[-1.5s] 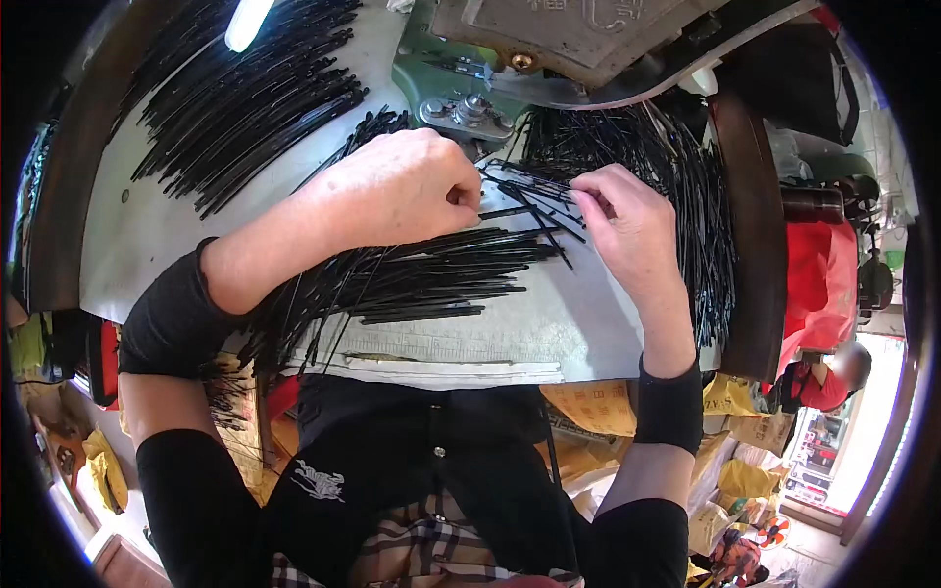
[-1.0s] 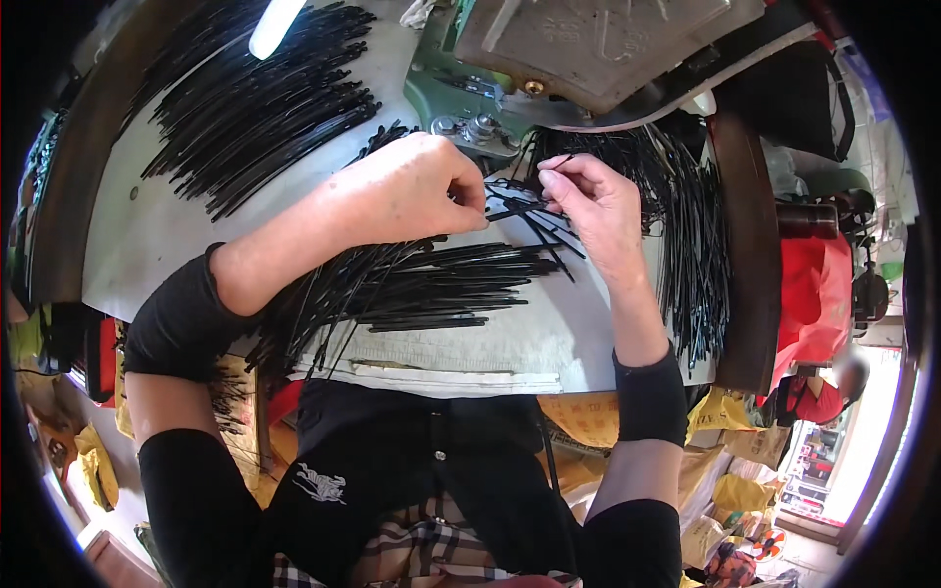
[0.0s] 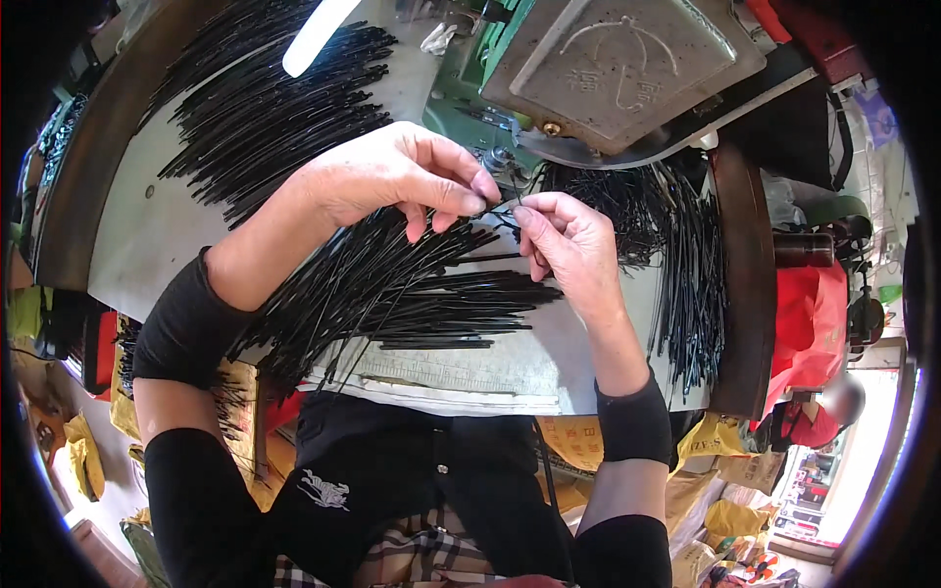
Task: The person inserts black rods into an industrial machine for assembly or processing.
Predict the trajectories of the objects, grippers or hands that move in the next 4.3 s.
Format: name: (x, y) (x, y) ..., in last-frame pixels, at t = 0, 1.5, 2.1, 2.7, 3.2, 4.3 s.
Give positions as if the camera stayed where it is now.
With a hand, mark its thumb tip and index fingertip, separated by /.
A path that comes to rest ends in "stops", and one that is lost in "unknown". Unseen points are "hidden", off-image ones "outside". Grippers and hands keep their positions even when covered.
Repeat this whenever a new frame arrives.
short black hinged strut with wire: (504, 207) (495, 158) (500, 156) (536, 186) (519, 214) (516, 277)
black channel rod: hidden hidden hidden hidden (321, 143) (434, 202)
left hand: (478, 196)/(487, 203) (484, 155)/(481, 171) (487, 152)/(484, 169) (505, 167)/(498, 185) (363, 139)/(361, 130) (482, 171)/(479, 160)
right hand: (523, 211)/(514, 214) (517, 185)/(508, 188) (519, 185)/(510, 188) (586, 174)/(575, 163) (575, 175)/(557, 171) (495, 213)/(477, 209)

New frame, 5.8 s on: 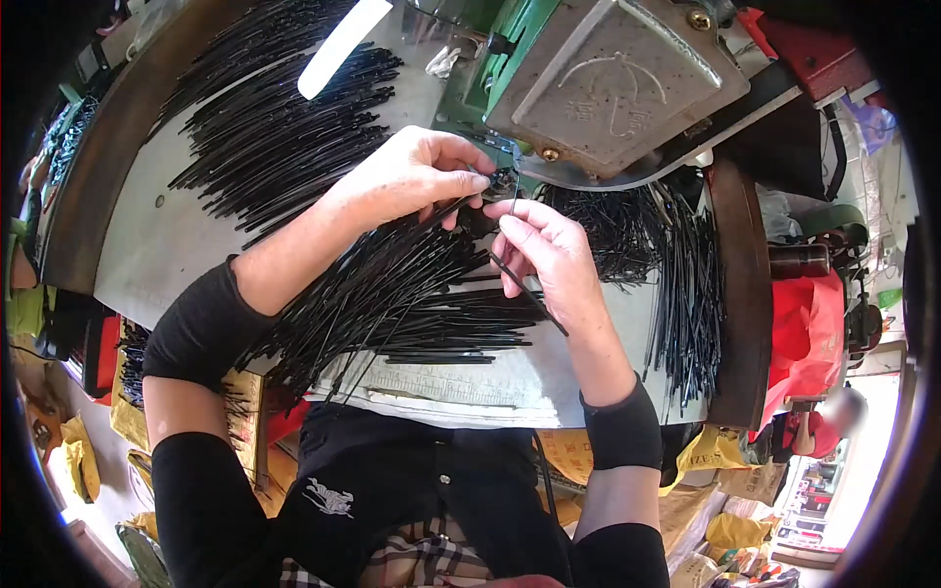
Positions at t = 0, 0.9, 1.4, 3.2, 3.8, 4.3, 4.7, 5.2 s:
short black hinged strut with wire: hidden (527, 293) (527, 295) hidden (527, 298) (527, 298) (506, 284) (509, 218)

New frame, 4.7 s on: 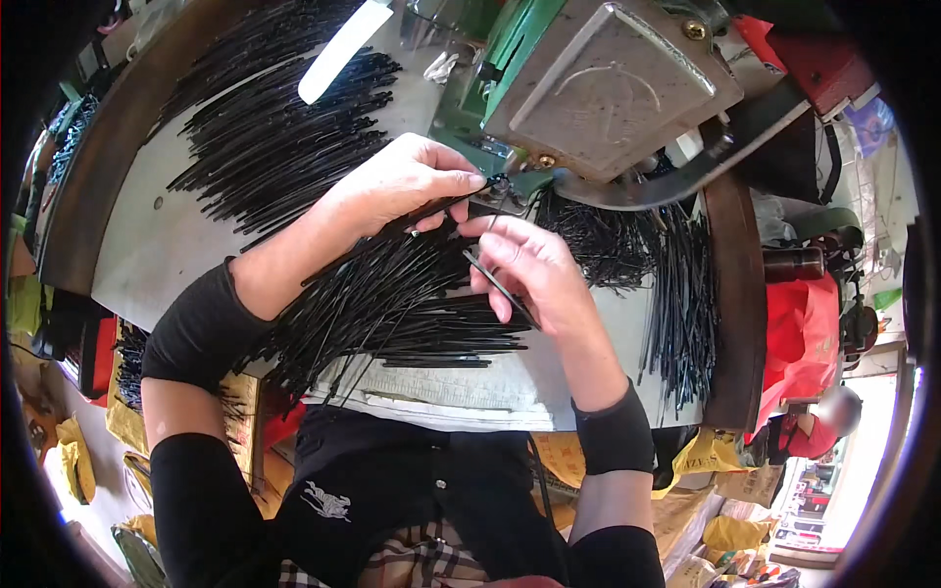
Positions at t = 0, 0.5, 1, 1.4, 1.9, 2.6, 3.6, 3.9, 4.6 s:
short black hinged strut with wire: (501, 288) (505, 223) (520, 196) (522, 178) (520, 183) (508, 235) (496, 282) stops
black channel rod: (437, 210) (443, 230) (491, 189) (492, 172) (494, 175) (495, 229) (495, 289) stops
long thin black rod: hidden hidden hidden hidden hidden hidden (397, 239) (394, 252) (371, 249)
left hand: (484, 183)/(477, 200) (480, 226)/(460, 233) (481, 192)/(454, 205) (480, 168)/(466, 185) (480, 172)/(467, 186) (467, 215)/(449, 226) (429, 85)/(430, 90) (446, 109)/(440, 116) (475, 180)/(484, 177)
right hand: (490, 239)/(466, 235) (501, 237)/(490, 234) (561, 201)/(540, 194) (576, 193)/(555, 190) (573, 194)/(555, 193) (540, 209)/(542, 196) (490, 262)/(480, 238) stops

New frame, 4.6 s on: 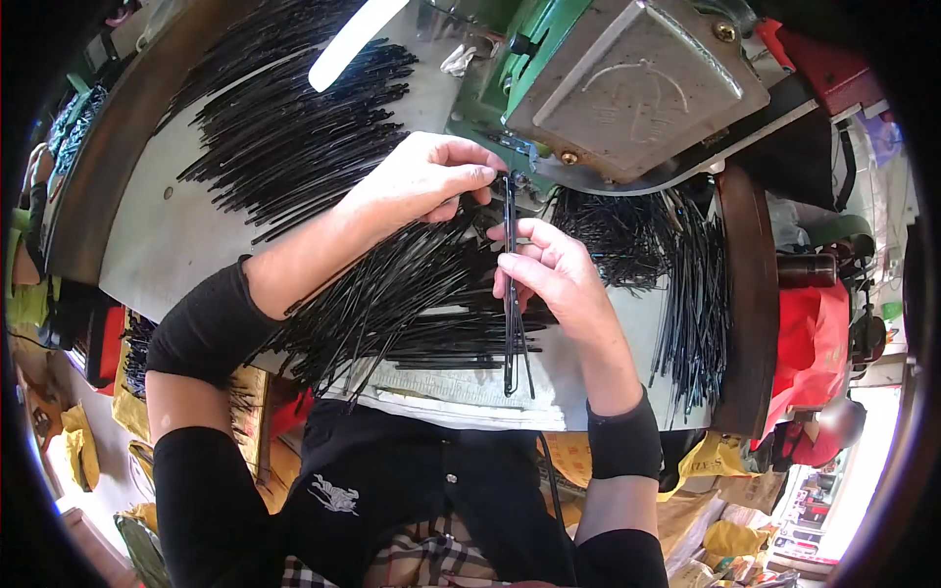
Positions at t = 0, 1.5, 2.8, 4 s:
short black hinged strut with wire: (510, 279) (516, 282) (537, 284) (537, 285)
long thin black rod: (385, 243) (403, 245) (424, 278) (420, 279)
left hand: (494, 175)/(501, 172) (514, 176)/(497, 193) (521, 184)/(502, 213) (523, 181)/(504, 205)
right hand: (506, 254)/(493, 237) (520, 240)/(503, 227) (520, 219)/(508, 212) (519, 211)/(498, 225)

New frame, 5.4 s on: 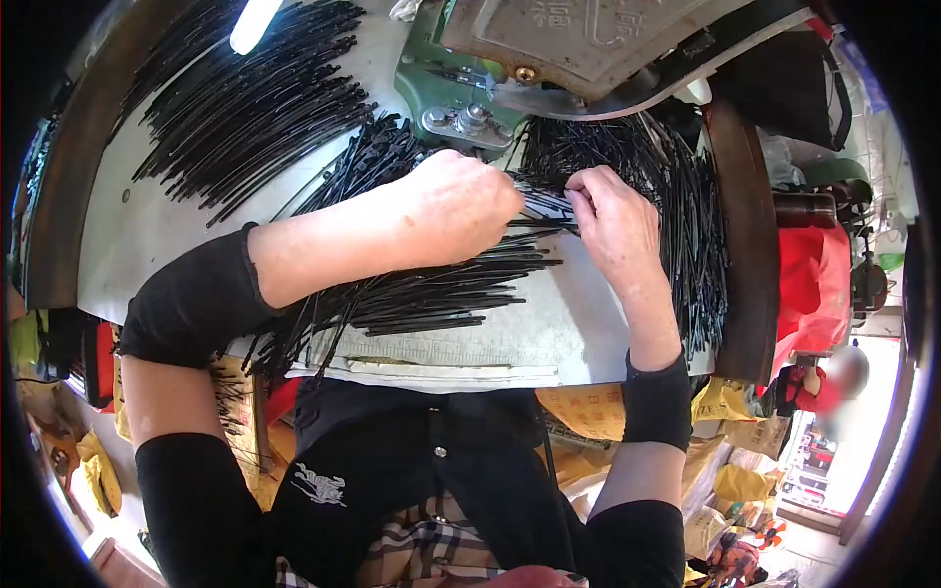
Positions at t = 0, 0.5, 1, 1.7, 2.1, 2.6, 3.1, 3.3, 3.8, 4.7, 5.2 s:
short black hinged strut with wire: (544, 198) (534, 191) (511, 177) (477, 167) (470, 156) (467, 135) (466, 126) (465, 121) (466, 118) (507, 168) (509, 171)
left hand: (490, 222)/(487, 213) (493, 198)/(486, 186) (458, 163)/(449, 152) (440, 180)/(441, 175) (440, 176)/(435, 174) (440, 161)/(433, 162) (440, 152)/(433, 152) (438, 147)/(434, 148) (439, 138)/(438, 137) (398, 129)/(390, 129) (337, 141)/(329, 137)
right hand: (576, 197)/(577, 189) (567, 193)/(569, 185) (568, 184)/(567, 167) (512, 172)/(509, 158) (546, 223)/(549, 220) (511, 177)/(495, 169) unknown

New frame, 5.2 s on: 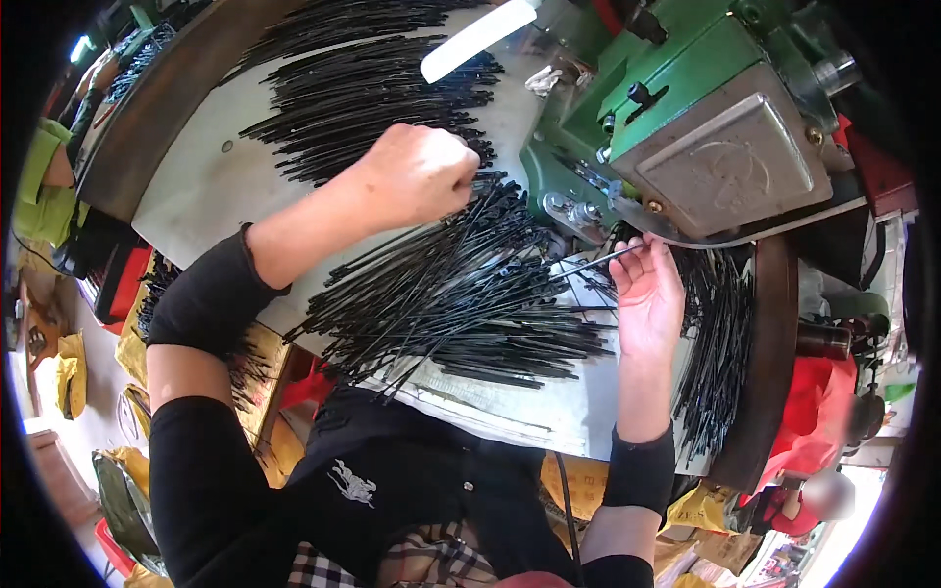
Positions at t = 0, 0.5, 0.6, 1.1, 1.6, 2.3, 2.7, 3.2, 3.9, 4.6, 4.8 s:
short black hinged strut with wire: (595, 262) (590, 326) (587, 324) (590, 325) (591, 325) (551, 284) (592, 250) (602, 215) (608, 208) (613, 220) (589, 245)
black channel rod: (412, 179) (503, 209) (518, 214) (538, 212) (541, 213) (538, 244) (542, 244) (578, 201) (587, 195) (596, 207) (573, 233)
left hand: (462, 186)/(454, 179) (531, 212)/(522, 194) (541, 221)/(534, 198) (556, 222)/(558, 197) (557, 221)/(561, 196) (576, 232)/(557, 232) (560, 253)/(531, 256) (569, 198)/(545, 206) (579, 189)/(556, 205) (582, 196)/(559, 209) (569, 224)/(544, 234)
right hand: (663, 246)/(648, 236) (585, 258)/(564, 246) (577, 259)/(558, 246) (585, 256)/(565, 244) (584, 258)/(565, 244) (546, 289)/(523, 278) (607, 253)/(587, 234) (644, 237)/(628, 227) (652, 236)/(636, 227) (657, 235)/(646, 222) (606, 256)/(611, 237)

